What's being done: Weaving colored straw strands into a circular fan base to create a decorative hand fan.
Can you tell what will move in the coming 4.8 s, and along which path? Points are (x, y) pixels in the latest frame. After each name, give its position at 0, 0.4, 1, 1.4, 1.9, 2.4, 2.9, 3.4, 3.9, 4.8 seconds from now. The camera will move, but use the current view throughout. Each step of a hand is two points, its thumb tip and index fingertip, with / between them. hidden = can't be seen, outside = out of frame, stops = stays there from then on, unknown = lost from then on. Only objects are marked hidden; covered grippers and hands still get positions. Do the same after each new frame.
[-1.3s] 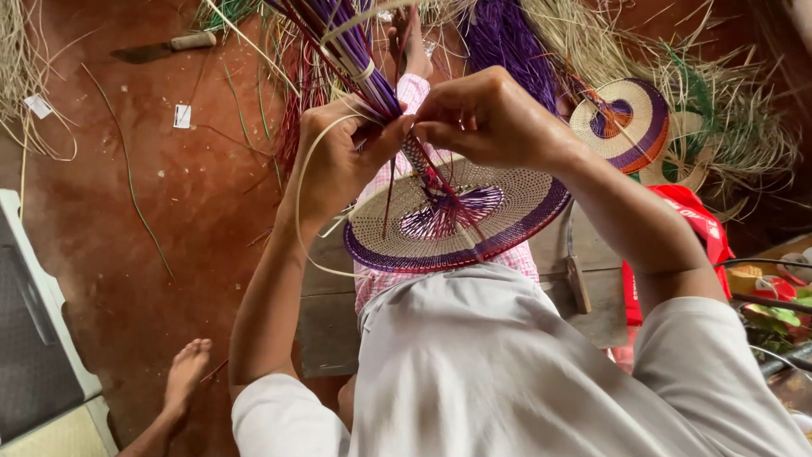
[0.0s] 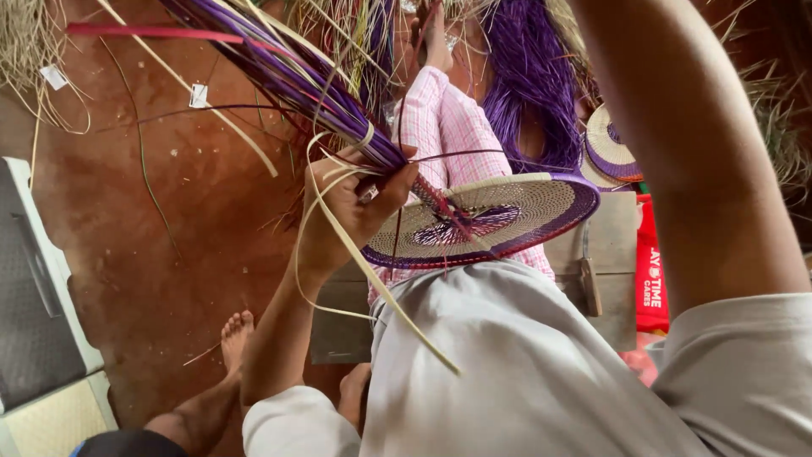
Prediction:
purple and cream woven straw fan: (457, 222) (464, 224) (452, 241) (474, 203) (449, 165) (481, 176) (425, 164) (382, 122) (401, 96) (381, 132)
left hand: (413, 168)/(414, 167) (423, 193)/(428, 184) (417, 241)/(428, 216) (462, 150)/(467, 134) (446, 114)/(447, 99) (482, 130)/(474, 99) (401, 114)/(411, 99) (380, 85)/(377, 76) (378, 80)/(380, 57) (361, 102)/(347, 111)

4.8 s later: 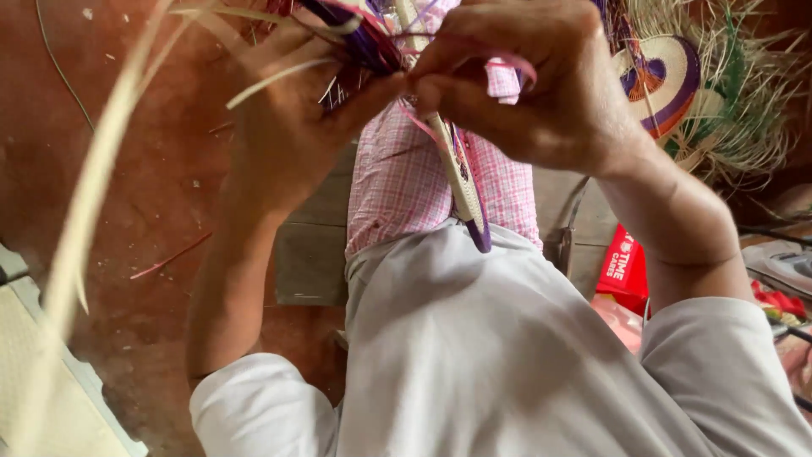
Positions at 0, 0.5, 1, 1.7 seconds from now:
purple and cream woven straw fan: (438, 127) (485, 199) (517, 242) (507, 244)
left hand: (412, 70)/(385, 75) (485, 116)/(472, 132) (519, 147)/(507, 142) (508, 121)/(493, 126)

